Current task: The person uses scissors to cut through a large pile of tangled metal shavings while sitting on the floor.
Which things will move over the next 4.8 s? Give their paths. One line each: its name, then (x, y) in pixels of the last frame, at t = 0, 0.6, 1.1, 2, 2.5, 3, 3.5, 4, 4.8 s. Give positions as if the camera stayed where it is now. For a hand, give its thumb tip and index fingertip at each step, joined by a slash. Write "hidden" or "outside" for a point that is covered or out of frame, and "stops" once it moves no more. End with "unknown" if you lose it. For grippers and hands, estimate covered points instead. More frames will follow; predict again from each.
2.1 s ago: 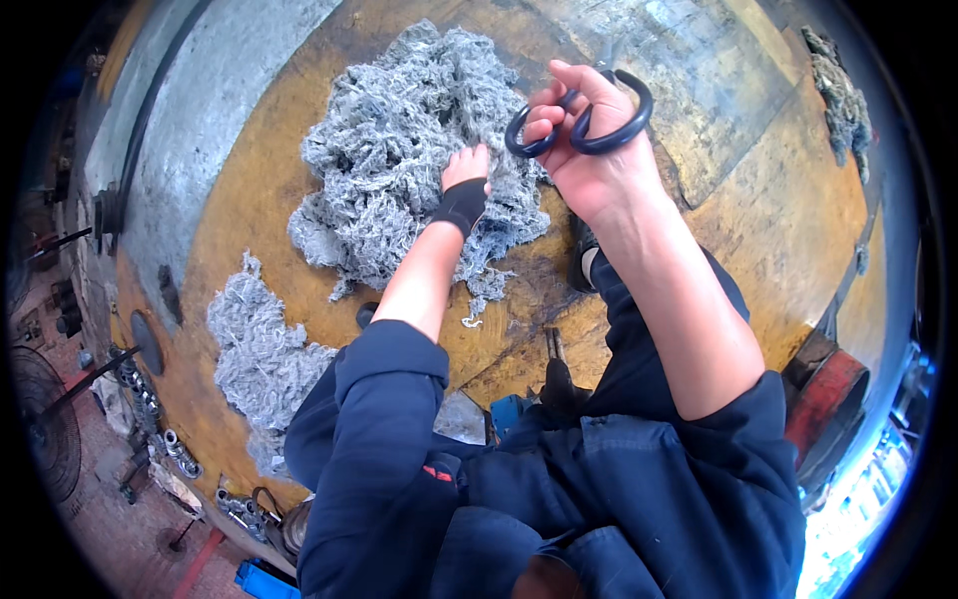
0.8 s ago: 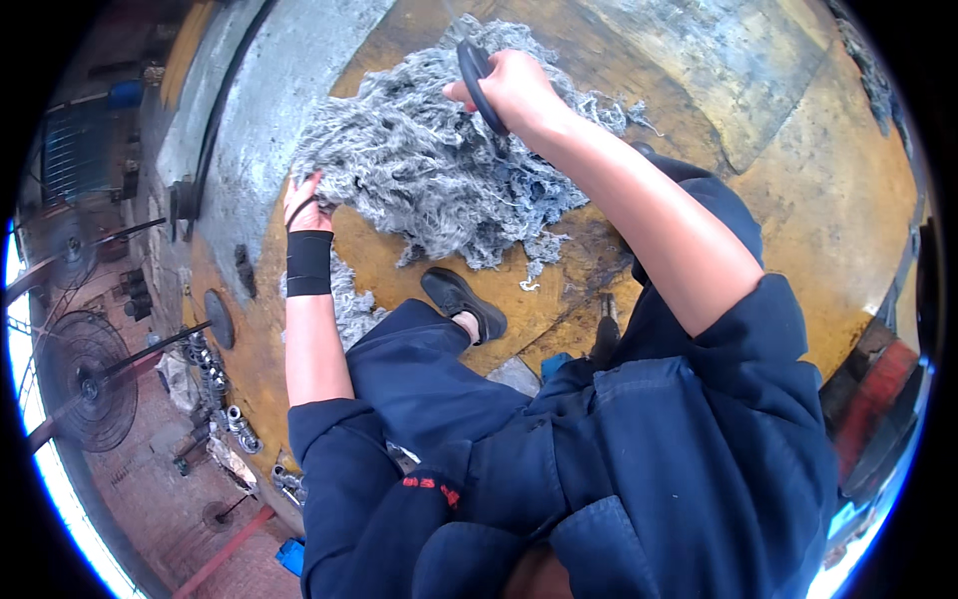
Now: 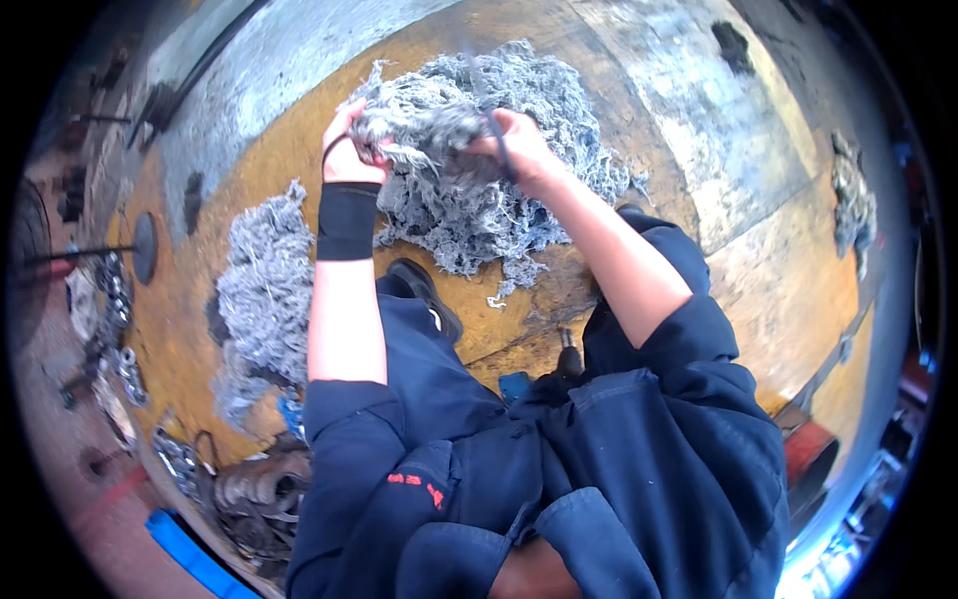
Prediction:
black-handled scissors: (493, 127) (542, 32) (449, 33) (503, 326) (579, 230) (513, 199) (458, 220) (527, 6) (622, 92)
clump of tangled gray strands: hidden hidden hidden (523, 287) (518, 299) (513, 323) (524, 326) (516, 300) (509, 331)
left hand: (360, 101)/(368, 101) (358, 111)/(352, 113) (512, 201)/(473, 159) (476, 174)/(501, 181) (509, 259)/(523, 260) (511, 278)/(520, 274) (536, 280)/(527, 295) (515, 260)/(528, 267) (515, 287)/(519, 299)
right hand: (465, 147)/(473, 132) (528, 74)/(542, 66) (412, 59)/(436, 65) (516, 359)/(521, 319) (563, 258)/(583, 231) (493, 222)/(514, 220) (477, 231)/(474, 203) (528, 17)/(549, 11) (605, 107)/(635, 114)

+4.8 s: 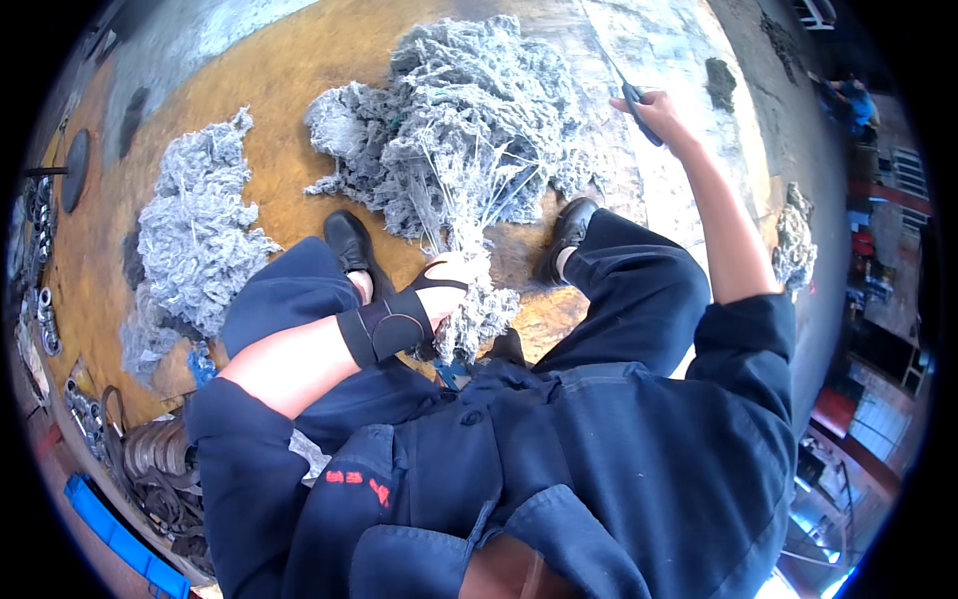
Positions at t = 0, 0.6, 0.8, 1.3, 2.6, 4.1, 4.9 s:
black-handled scissors: (632, 97) (534, 278) (524, 264) (503, 256) (528, 250) (498, 189) (505, 210)
clump of tangled gray strands: (473, 307) (440, 318) (439, 315) (391, 301) (376, 278) (399, 283) (475, 332)
left hand: (488, 261)/(487, 274) (451, 260)/(454, 265) (451, 248)/(459, 255) (445, 273)/(442, 275) (431, 293)/(432, 284) (458, 319)/(466, 300) (495, 315)/(504, 305)
right hand: (612, 106)/(636, 120) (518, 280)/(546, 312) (509, 264)/(540, 297) (482, 261)/(529, 285) (509, 254)/(552, 278) (477, 186)/(496, 226) (453, 288)/(433, 288)

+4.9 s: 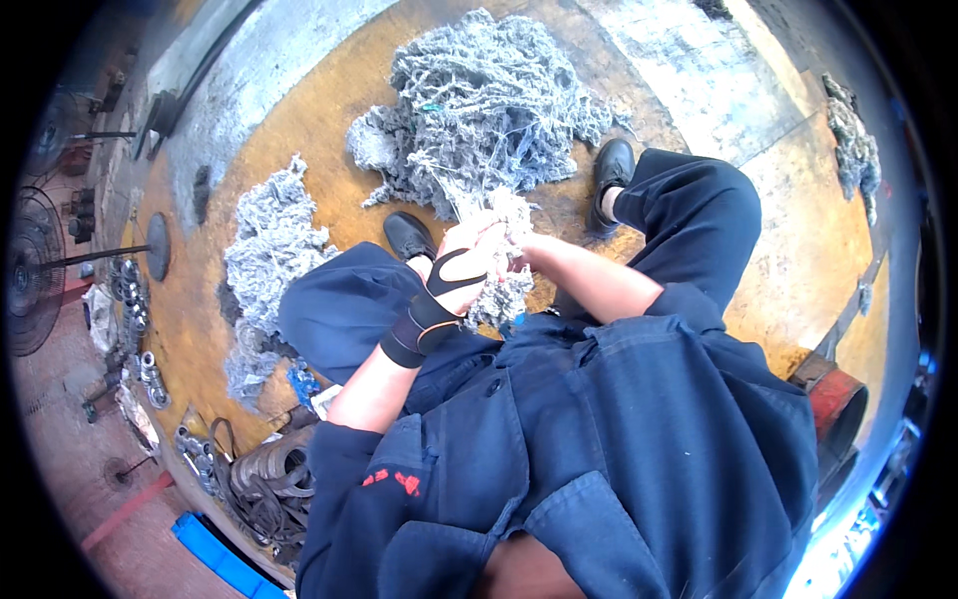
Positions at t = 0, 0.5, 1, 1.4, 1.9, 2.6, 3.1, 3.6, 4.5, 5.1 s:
black-handled scissors: (494, 151) (502, 161) (399, 266) (467, 135) (440, 141) (395, 219) (388, 121) (430, 30) (563, 42) (479, 181)
clump of tangled gray strands: (500, 267) (419, 277) (457, 247) (350, 266) (347, 207) (412, 225) (345, 206) (316, 179) (405, 161) (380, 165)
left hand: (496, 234)/(507, 226) (371, 253)/(393, 244) (406, 212)/(443, 224) (367, 228)/(365, 215) (317, 160)/(331, 158) (368, 188)/(386, 185) (359, 156)/(366, 144) (302, 132)/(320, 108) (416, 135)/(418, 142) (384, 132)/(397, 133)
right hand: (477, 235)/(463, 243) (458, 173)/(458, 177) (414, 285)/(425, 263) (471, 169)/(494, 162) (417, 123)/(419, 159) (400, 229)/(408, 210) (401, 161)/(404, 124) (442, 31)/(454, 12) (567, 49)/(578, 51) (454, 159)/(475, 220)

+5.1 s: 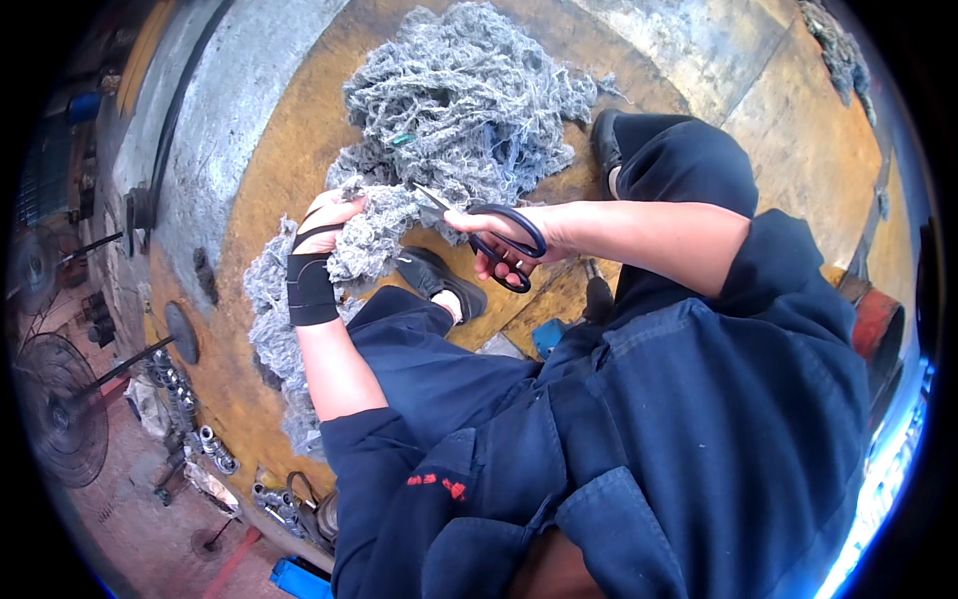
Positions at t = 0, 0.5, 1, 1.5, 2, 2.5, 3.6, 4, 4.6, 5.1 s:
black-handled scissors: (482, 229) (465, 236) (454, 190) (454, 169) (449, 147) (495, 71) (496, 95) (563, 26) (555, 40) (533, 35)
large pile of tangled gray strands: (461, 108) (461, 108) (461, 108) (461, 108) (461, 108) (461, 108) (461, 108) (461, 108) (461, 108) (460, 139)
clump of tangled gray strands: (371, 237) (368, 256) (379, 246) (411, 240) (410, 239) (414, 233) (297, 371) hidden hidden hidden
left hand: (362, 200)/(376, 193) (371, 222)/(382, 213) (381, 221)/(385, 186) (408, 228)/(407, 220) (410, 219)/(408, 210) (401, 202)/(411, 181) (235, 402)/(240, 406) (265, 242)/(268, 242) (474, 180)/(436, 184) (404, 215)/(399, 192)
right hand: (448, 213)/(490, 271) (433, 215)/(468, 279) (435, 164)/(463, 227) (423, 158)/(462, 198) (427, 123)/(466, 174) (477, 31)/(490, 86) (454, 84)/(496, 112) outside/(531, 1) outside/(512, 21) outside/(504, 9)

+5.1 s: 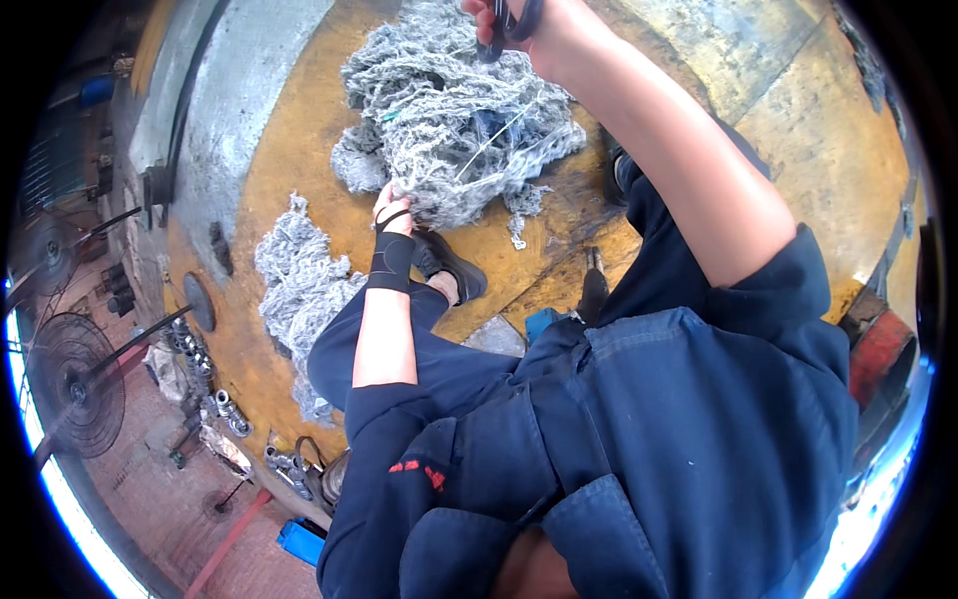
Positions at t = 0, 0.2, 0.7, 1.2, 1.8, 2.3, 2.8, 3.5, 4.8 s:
black-handled scissors: (506, 21) (502, 21) (551, 8) (514, 10) (449, 7) (404, 119) (427, 18) hidden (415, 377)
large pile of tangled gray strands: (457, 123) (453, 122) (461, 112) (461, 112) (459, 125) (462, 94) (438, 138) (436, 141) (451, 103)
clump of tangled gray strands: hidden hidden hidden hidden (263, 112) (281, 119) (288, 127) (175, 107) (513, 238)
left hand: (403, 197)/(399, 174) (383, 189)/(383, 172) (473, 150)/(445, 105) (452, 134)/(450, 110) (218, 146)/(213, 113) (237, 153)/(236, 122) (248, 176)/(234, 160) (271, 142)/(265, 135) (337, 98)/(370, 78)
right hand: outside outside/(468, 2) outside outside (416, 28)/(444, 37) (383, 148)/(419, 107) (403, 52)/(400, 36) unknown

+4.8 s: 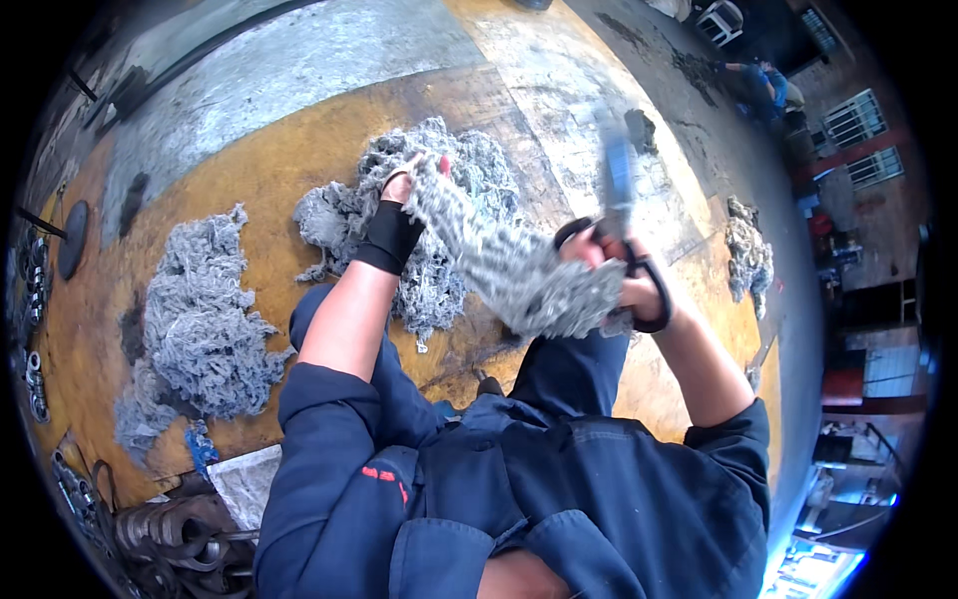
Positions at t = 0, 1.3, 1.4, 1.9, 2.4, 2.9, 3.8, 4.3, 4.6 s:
black-handled scissors: (620, 247) (450, 259) (449, 257) (485, 178) (484, 163) (524, 214) (586, 159) (487, 305) (459, 327)
clump of tangled gray strands: (539, 282) (447, 334) (450, 337) (459, 316) (426, 309) (444, 337) (481, 320) (479, 314) (464, 328)
left hand: (417, 153)/(443, 158) (478, 319)/(483, 317) (482, 323)/(486, 319) (483, 309)/(481, 291) (444, 297)/(453, 279) (462, 333)/(464, 301) (500, 302)/(490, 275) (445, 250)/(491, 276) (459, 308)/(467, 315)
right hand: (588, 278)/(586, 251) (428, 257)/(422, 278) (423, 258)/(414, 275) (461, 174)/(466, 179) (466, 156)/(472, 167) (508, 232)/(528, 235) (558, 171)/(566, 166) (479, 324)/(489, 302) (448, 351)/(453, 346)

